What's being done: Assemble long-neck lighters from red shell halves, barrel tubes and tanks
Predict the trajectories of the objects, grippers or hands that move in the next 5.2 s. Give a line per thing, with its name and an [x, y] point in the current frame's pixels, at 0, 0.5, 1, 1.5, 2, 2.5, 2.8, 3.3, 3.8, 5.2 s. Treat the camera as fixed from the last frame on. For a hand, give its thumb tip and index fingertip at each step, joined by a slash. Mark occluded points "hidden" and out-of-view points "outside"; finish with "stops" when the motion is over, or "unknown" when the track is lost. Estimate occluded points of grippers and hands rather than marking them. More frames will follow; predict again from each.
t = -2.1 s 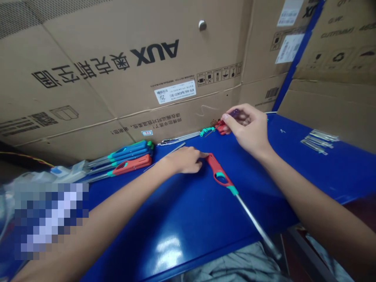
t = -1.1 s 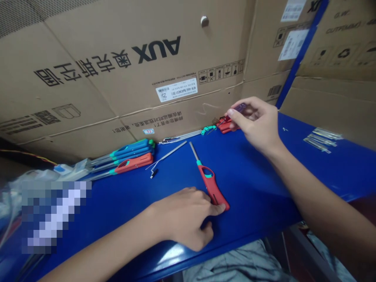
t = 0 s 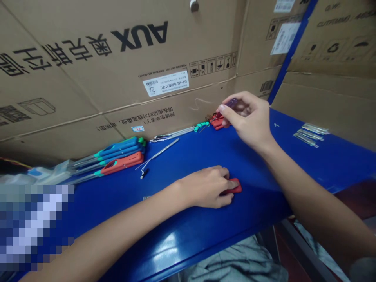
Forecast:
red long-neck lighter: [214, 188] [228, 187] [215, 182] [208, 164] [204, 178] [200, 194] [202, 197] [200, 200] stops
purple-handled screwdriver: [224, 109] [223, 110] [243, 161] [217, 142] [199, 145] [238, 117] [221, 173] [216, 177] [217, 178] [215, 186]
left hand: [234, 198]/[238, 187] [207, 174]/[206, 163] [183, 187]/[184, 173] [186, 206]/[189, 191] [245, 222]/[235, 200] [215, 174]/[222, 169] [207, 170]/[204, 170] [208, 177]/[208, 175] [209, 178]/[212, 172] [209, 176]/[217, 166]
right hand: [215, 107]/[223, 108] [213, 109]/[222, 110] [236, 156]/[241, 152] [211, 145]/[215, 144] [190, 152]/[194, 151] [229, 117]/[236, 119] [218, 177]/[218, 176] [212, 181]/[213, 183] [214, 183]/[214, 185] [209, 188]/[209, 189]

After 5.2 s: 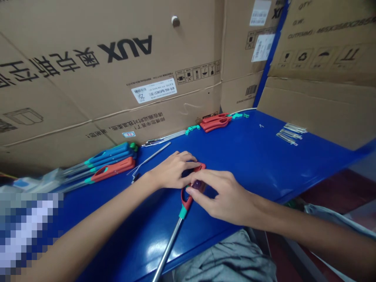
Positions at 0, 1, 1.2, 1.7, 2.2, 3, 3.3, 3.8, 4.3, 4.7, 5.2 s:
red long-neck lighter: [187, 201] [219, 164] [212, 159] [190, 169] [193, 178] [200, 178] stops
purple-handled screwdriver: [197, 186] [221, 145] [214, 140] [183, 159] [177, 170] [178, 171] [177, 174] [178, 176] [177, 175] [172, 179] [172, 178]
left hand: [196, 178]/[204, 168] [179, 185]/[194, 176] [180, 191]/[196, 180] [189, 209]/[180, 188] [177, 206]/[176, 194] [179, 202]/[183, 187] [179, 202]/[183, 191] [179, 201]/[183, 187] [179, 201]/[180, 192] stops
right hand: [191, 188]/[191, 189] [215, 147]/[218, 148] [206, 143]/[209, 144] [176, 161]/[180, 163] [172, 176]/[171, 174] [172, 180]/[169, 171] [172, 184]/[170, 177] [172, 188]/[170, 188] [170, 187]/[173, 188] [168, 190]/[173, 191] [171, 189]/[171, 189]

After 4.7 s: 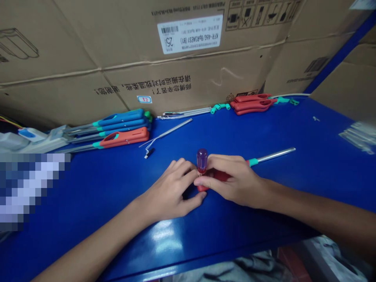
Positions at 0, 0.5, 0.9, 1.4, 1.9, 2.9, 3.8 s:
purple-handled screwdriver: [202, 164] [202, 164] [210, 161] [203, 167] [200, 172] [202, 160] [192, 171]
right hand: [196, 178]/[203, 182] [199, 177]/[200, 179] [206, 178]/[199, 175] [199, 181]/[201, 181] [191, 188]/[205, 184] [201, 181]/[199, 182] [197, 187]/[201, 186]

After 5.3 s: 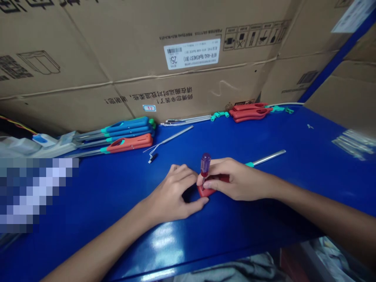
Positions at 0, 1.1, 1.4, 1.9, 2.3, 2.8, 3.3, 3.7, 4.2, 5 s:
right hand: [207, 184]/[204, 193] [201, 184]/[204, 190] [198, 186]/[203, 188] [201, 185]/[204, 189] [198, 187]/[206, 189] [197, 186]/[206, 188] [201, 189]/[201, 192] [200, 188]/[206, 191] [195, 186]/[206, 186] [197, 183]/[208, 185]

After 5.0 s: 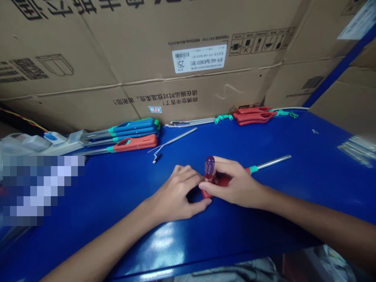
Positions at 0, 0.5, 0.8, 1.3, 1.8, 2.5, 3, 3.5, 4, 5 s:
purple-handled screwdriver: [209, 172] [211, 178] [213, 170] [216, 177] [216, 172] [212, 175] [209, 171] [210, 177] [211, 176] [199, 188]
left hand: [210, 199]/[207, 188] [209, 200]/[206, 191] [210, 199]/[206, 188] [210, 200]/[205, 190] [210, 199]/[205, 190] [211, 196]/[214, 162] [210, 194]/[217, 162] [214, 203]/[236, 178] [215, 206]/[230, 182] [218, 213]/[232, 188]
right hand: [201, 184]/[212, 186] [204, 189]/[213, 193] [203, 188]/[204, 189] [203, 192]/[207, 192] [203, 190]/[205, 188] [197, 194]/[212, 190] [205, 188]/[207, 193] [204, 195]/[215, 203] [204, 194]/[211, 199] [203, 198]/[212, 203]

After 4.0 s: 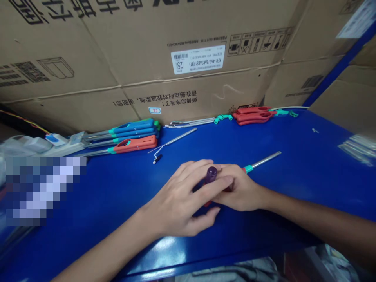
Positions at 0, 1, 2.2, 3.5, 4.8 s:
red long-neck lighter: [234, 181] [234, 180] [232, 181] [237, 178] [182, 166]
purple-handled screwdriver: [210, 176] [198, 188] [208, 184] [252, 147] [238, 180]
left hand: [214, 206]/[229, 182] [217, 213]/[231, 187] [217, 213]/[227, 192] [211, 201]/[206, 182] [187, 153]/[189, 155]
right hand: [203, 194]/[210, 198] [203, 198]/[211, 202] [200, 202]/[212, 202] [224, 142]/[221, 144] [209, 181]/[209, 180]

